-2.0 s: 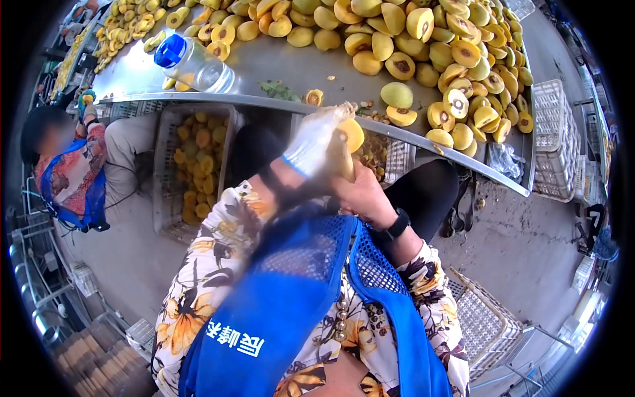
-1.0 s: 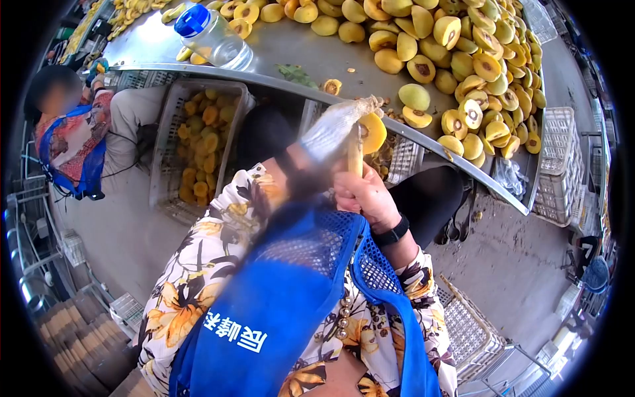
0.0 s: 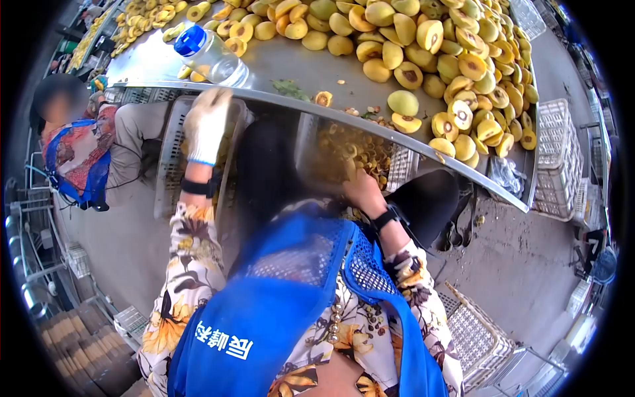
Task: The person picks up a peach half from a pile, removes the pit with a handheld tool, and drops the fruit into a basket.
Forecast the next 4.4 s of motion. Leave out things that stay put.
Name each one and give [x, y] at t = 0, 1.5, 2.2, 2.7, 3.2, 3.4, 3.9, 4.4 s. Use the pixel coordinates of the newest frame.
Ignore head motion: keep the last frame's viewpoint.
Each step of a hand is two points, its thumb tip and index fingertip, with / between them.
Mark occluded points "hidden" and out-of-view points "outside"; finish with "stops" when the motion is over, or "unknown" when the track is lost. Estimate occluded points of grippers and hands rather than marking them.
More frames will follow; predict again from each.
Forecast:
wooden-handled pitting tool: [350, 167] [356, 121] [349, 138] [343, 156] [335, 149] [338, 149] [332, 154] [322, 170]
greenish-yellow peach half: [403, 103] [334, 130] [341, 119] [338, 131] [337, 126] [344, 124] [342, 133] [264, 112]
left hand: [233, 95]/[228, 92] [343, 142]/[351, 125] [337, 109]/[346, 103] [339, 115]/[354, 116] [327, 104]/[337, 104] [338, 103]/[345, 106] [341, 113]/[348, 114] [260, 92]/[271, 99]
right hand: [344, 182]/[353, 177] [346, 134]/[355, 125] [344, 159]/[355, 155] [341, 172]/[347, 159] [321, 169]/[322, 166] [322, 169]/[323, 164] [317, 176]/[317, 169] [309, 187]/[309, 184]

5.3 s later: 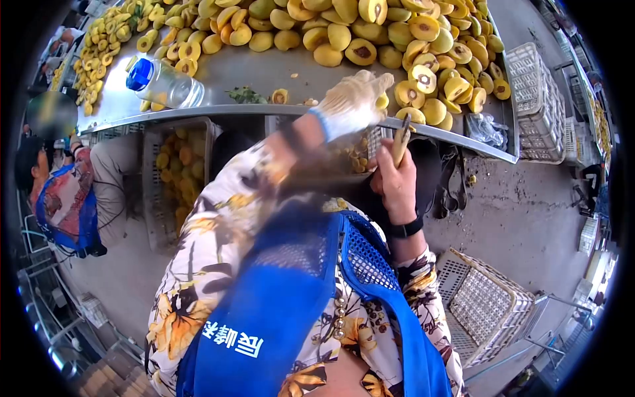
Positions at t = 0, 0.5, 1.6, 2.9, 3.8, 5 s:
wooden-handled pitting tool: [401, 142] [339, 121] [305, 153] [302, 159] [360, 161] [320, 125]
yellow peach half: [380, 101] [311, 135] [299, 130] [306, 132] hidden hidden
left hand: [379, 106]/[379, 88] [313, 137]/[318, 107] [299, 109]/[301, 109] [303, 103]/[310, 111] [345, 51]/[352, 39] [285, 97]/[292, 88]
right hand: [380, 148]/[379, 144] [329, 133]/[332, 129] [302, 172]/[309, 160] [292, 185]/[289, 176] [347, 173]/[351, 165] [317, 141]/[322, 124]

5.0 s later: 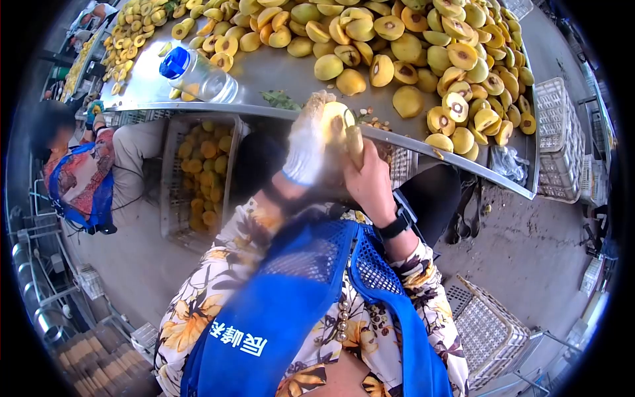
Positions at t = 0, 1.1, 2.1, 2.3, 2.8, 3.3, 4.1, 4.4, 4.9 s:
wooden-handled pitting tool: [354, 142] [344, 151] [332, 173] [331, 177] [329, 170] [353, 171] [351, 151] [338, 150] [335, 166]
yellow peach half: [336, 121] [339, 127] [337, 148] [341, 149] [237, 133] hidden hidden hidden hidden
greenish-yellow peach half: [328, 67] [328, 67] [328, 67] [328, 67] [328, 67] [323, 53] [326, 95] [321, 132] [322, 148]
left hand: [324, 109]/[330, 100] [330, 117]/[333, 107] [331, 125]/[340, 125] [340, 127]/[345, 126] [231, 112]/[237, 115] [334, 69]/[338, 63] [318, 78]/[335, 76] [311, 106]/[325, 106] [330, 127]/[344, 133]
right hand: [350, 158]/[356, 141] [340, 174]/[349, 160] [319, 194]/[318, 187] [317, 198]/[316, 191] [324, 189]/[325, 180] [342, 184]/[348, 178] [343, 166]/[355, 156] [336, 169]/[344, 160] [337, 184]/[342, 172]

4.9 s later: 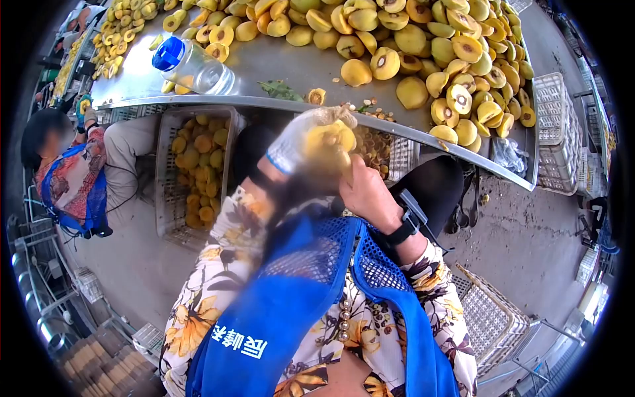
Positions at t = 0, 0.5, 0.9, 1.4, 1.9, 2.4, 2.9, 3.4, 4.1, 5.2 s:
wooden-handled pitting tool: [342, 159] [338, 157] [336, 160] [338, 167] [361, 168] [355, 141] [371, 137] [349, 142] [342, 152] [341, 168]
greenish-yellow peach half: [330, 141] [334, 131] [344, 135] [265, 117] hidden hidden hidden hidden hidden hidden
orange-yellow peach half: [356, 72] [356, 72] [356, 72] [356, 72] [361, 74] [329, 99] [341, 149] [335, 126] [340, 134] [344, 142]
left hand: [339, 118]/[352, 125] [324, 107]/[337, 113] [336, 108]/[348, 122] [253, 96]/[270, 102] [366, 78]/[356, 66] [323, 93]/[333, 76] [343, 112]/[357, 114] [314, 97]/[333, 105] [333, 113]/[341, 118] [342, 116]/[346, 117]
right hand: [345, 177]/[350, 165] [326, 174]/[327, 169] [322, 182]/[323, 176] [324, 196]/[321, 186] [350, 181]/[352, 182] [351, 157]/[359, 152] [353, 150]/[367, 130] [343, 155]/[353, 148] [343, 180]/[351, 165] [330, 190]/[327, 185]

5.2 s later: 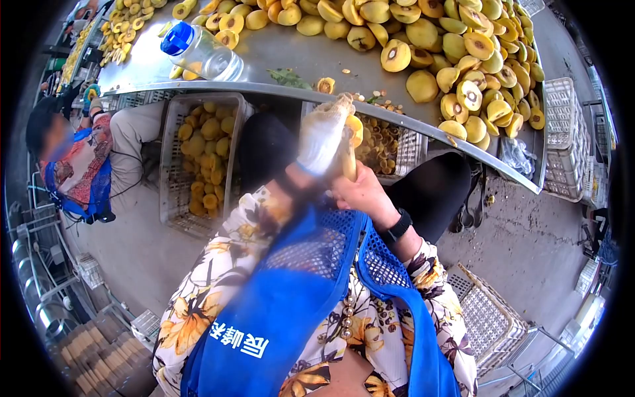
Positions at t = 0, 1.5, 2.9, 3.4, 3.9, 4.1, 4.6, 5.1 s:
wooden-handled pitting tool: [348, 158] [353, 155] [376, 132] [361, 150] [359, 154] [358, 156] [358, 157] [352, 170]
yellow peach half: [395, 56] [395, 56] [358, 115] [363, 127] [361, 129] [364, 131] [369, 135] [276, 110]
left hand: [351, 104]/[355, 107] [300, 63]/[290, 53] [343, 93]/[356, 93] [359, 118]/[366, 104] [348, 106]/[360, 105] [352, 106]/[365, 106] [360, 130]/[367, 109] [260, 82]/[272, 92]
right hand: [336, 179]/[333, 174] [348, 170]/[353, 165] [372, 149]/[382, 143] [360, 171]/[367, 160] [345, 173]/[347, 165] [344, 178]/[344, 172] [344, 182]/[341, 175] [347, 189]/[349, 180]

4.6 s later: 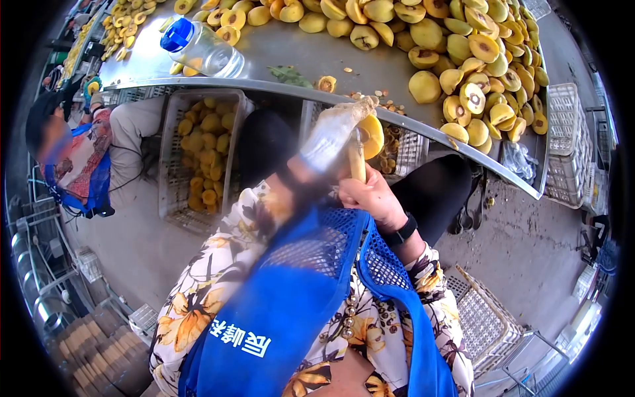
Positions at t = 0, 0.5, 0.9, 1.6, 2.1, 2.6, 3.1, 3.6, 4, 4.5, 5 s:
wooden-handled pitting tool: [357, 159] [351, 171] [362, 158] [420, 162] [394, 148] [403, 138] [370, 151] [368, 157] [355, 166] [351, 157] [350, 155]
yellow peach half: [369, 136] [275, 108] hidden hidden hidden hidden hidden hidden hidden hidden hidden
large yellow peach half: [425, 87] [425, 87] [425, 87] [411, 86] [376, 112] [371, 153] [350, 126] [358, 138] [344, 144] [354, 133] [359, 129]
left hand: [361, 131]/[368, 109] [259, 80]/[272, 90] [356, 55]/[345, 47] [412, 100]/[410, 82] [363, 92]/[384, 88] [383, 138]/[393, 137] [344, 98]/[360, 103] [346, 111]/[362, 108] [349, 111]/[366, 125] [348, 108]/[355, 103] [359, 107]/[359, 109]
right hand: [343, 183]/[340, 176] [346, 190]/[348, 181] [354, 173]/[358, 166] [404, 171]/[405, 166] [386, 165]/[396, 158] [386, 150]/[398, 137] [361, 166]/[371, 159] [361, 174]/[369, 165] [354, 180]/[360, 174] [337, 171]/[339, 168] [334, 174]/[334, 170]

